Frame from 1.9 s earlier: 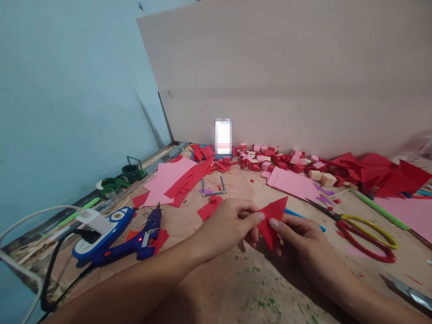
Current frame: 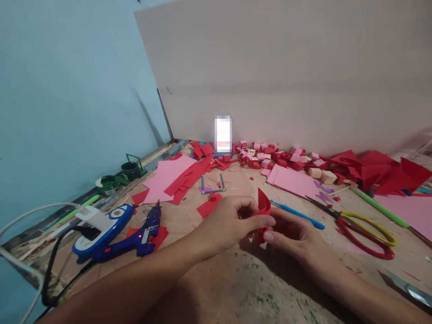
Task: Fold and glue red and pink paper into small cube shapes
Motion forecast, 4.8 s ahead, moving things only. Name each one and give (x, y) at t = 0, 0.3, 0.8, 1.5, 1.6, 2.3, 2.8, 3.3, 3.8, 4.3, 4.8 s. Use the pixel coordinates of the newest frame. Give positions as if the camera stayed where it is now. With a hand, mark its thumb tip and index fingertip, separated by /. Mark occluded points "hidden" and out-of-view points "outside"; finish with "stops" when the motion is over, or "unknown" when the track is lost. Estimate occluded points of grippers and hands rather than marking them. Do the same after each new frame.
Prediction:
creased red paper square: (263, 213) (268, 211) (267, 210) (269, 212) (269, 209) (267, 204) (264, 200) (264, 199) (268, 209) stops
left hand: (278, 220)/(257, 230) (271, 213)/(252, 226) (257, 208)/(255, 198) (254, 214)/(265, 217) (253, 216)/(265, 221) (271, 235)/(270, 224) (271, 226)/(271, 221) (264, 211)/(270, 222) (267, 211)/(270, 220) (263, 207)/(254, 195) (269, 223)/(269, 217)
right hand: (261, 230)/(256, 215) (269, 219)/(265, 217) (268, 221)/(274, 227) (268, 217)/(263, 211) (268, 215)/(264, 210) (269, 217)/(262, 204) (269, 217)/(263, 203) (268, 215)/(264, 204) (267, 216)/(258, 206) (269, 217)/(261, 209) (268, 215)/(264, 214)

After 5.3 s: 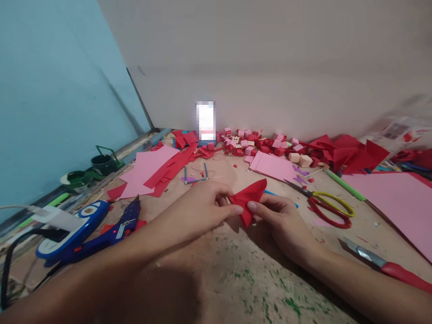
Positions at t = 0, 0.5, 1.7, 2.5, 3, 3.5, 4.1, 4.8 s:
creased red paper square: (248, 199) (248, 203) (246, 208) (247, 206) (246, 214) (248, 223) (242, 208) (241, 202)
left hand: (240, 211)/(238, 217) (244, 208)/(245, 219) (242, 206)/(241, 224) (245, 211)/(242, 226) (244, 212)/(235, 228) (244, 212)/(230, 230) (241, 202)/(227, 222) (235, 196)/(222, 214)
right hand: (246, 200)/(253, 216) (246, 202)/(244, 209) (243, 205)/(241, 211) (241, 205)/(243, 218) (247, 202)/(249, 219) (251, 198)/(258, 215) (246, 200)/(249, 220) (239, 210)/(242, 229)

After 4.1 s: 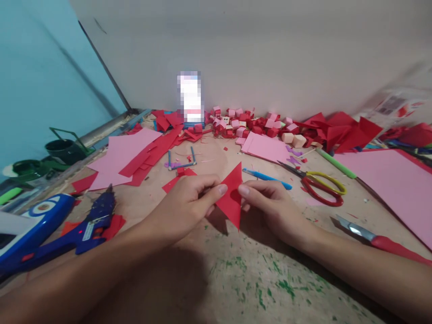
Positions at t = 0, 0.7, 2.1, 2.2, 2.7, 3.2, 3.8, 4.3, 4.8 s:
creased red paper square: (232, 194) (230, 188) (206, 147) (236, 178) (234, 193) (234, 206) (236, 213) stops
left hand: (230, 187)/(215, 211) (224, 181)/(208, 203) (199, 153)/(202, 171) (213, 173)/(222, 179) (230, 185)/(225, 199) (235, 198)/(224, 217) (234, 203)/(222, 221) (234, 203)/(222, 221) (235, 206)/(219, 224)
right hand: (235, 185)/(239, 206) (228, 197)/(232, 217) (231, 189)/(230, 211) (242, 175)/(233, 199) (234, 186)/(234, 198) (234, 186)/(237, 203) (238, 185)/(241, 196) (241, 182)/(247, 187) (239, 184)/(247, 188)

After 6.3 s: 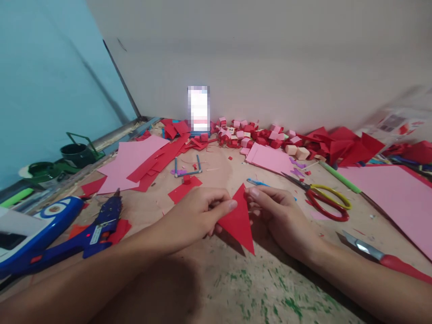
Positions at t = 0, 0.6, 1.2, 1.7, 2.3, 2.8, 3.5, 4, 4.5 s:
creased red paper square: (239, 220) (238, 202) (238, 198) (231, 187) (227, 189) (237, 197) (237, 198) (229, 202) (243, 196)
left hand: (239, 205)/(228, 223) (237, 202)/(226, 219) (235, 197)/(224, 215) (228, 188)/(220, 208) (232, 192)/(225, 206) (235, 201)/(227, 213) (226, 193)/(226, 188) (225, 190)/(225, 183) (244, 206)/(233, 222)
right hand: (247, 190)/(245, 201) (238, 201)/(239, 212) (238, 202)/(241, 217) (236, 204)/(235, 215) (235, 206)/(237, 179) (242, 206)/(237, 192) (242, 200)/(236, 196) (244, 202)/(239, 198) (242, 197)/(243, 206)

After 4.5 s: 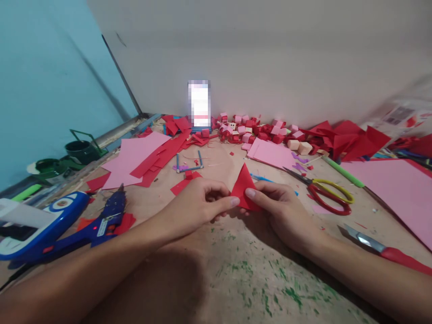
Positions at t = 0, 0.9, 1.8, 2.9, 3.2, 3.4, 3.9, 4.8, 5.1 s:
creased red paper square: (244, 190) (248, 203) (249, 217) (236, 177) (235, 177) (232, 174) (232, 174) (237, 193) (241, 190)
left hand: (245, 200)/(234, 215) (242, 209)/(224, 224) (242, 220)/(223, 231) (232, 186)/(224, 202) (234, 185)/(224, 203) (230, 182)/(220, 202) (230, 180)/(218, 201) (238, 190)/(229, 207) (241, 197)/(228, 209)
right hand: (243, 190)/(244, 200) (246, 190)/(246, 199) (252, 182)/(258, 193) (244, 190)/(240, 201) (243, 191)/(239, 202) (242, 190)/(239, 202) (242, 191)/(240, 202) (239, 194)/(237, 184) (240, 199)/(234, 178)

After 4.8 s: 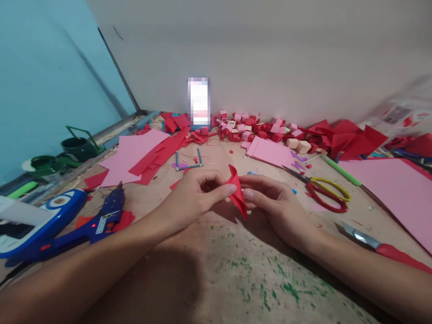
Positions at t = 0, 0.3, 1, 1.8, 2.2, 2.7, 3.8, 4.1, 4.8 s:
creased red paper square: (237, 191) (240, 188) (240, 187) (245, 184) (246, 189) (234, 175) (243, 196) (245, 214) (242, 240)
left hand: (238, 188)/(228, 204) (240, 195)/(227, 206) (228, 185)/(227, 180) (239, 210)/(234, 204) (233, 204)/(236, 200) (231, 190)/(237, 192) (239, 184)/(232, 183) (241, 197)/(243, 194) (238, 209)/(240, 209)
right hand: (239, 192)/(236, 182) (240, 196)/(233, 176) (243, 190)/(241, 190) (245, 185)/(242, 182) (247, 183)/(244, 181) (245, 191)/(237, 181) (250, 183)/(243, 190) (248, 188)/(241, 203) (248, 183)/(236, 185)

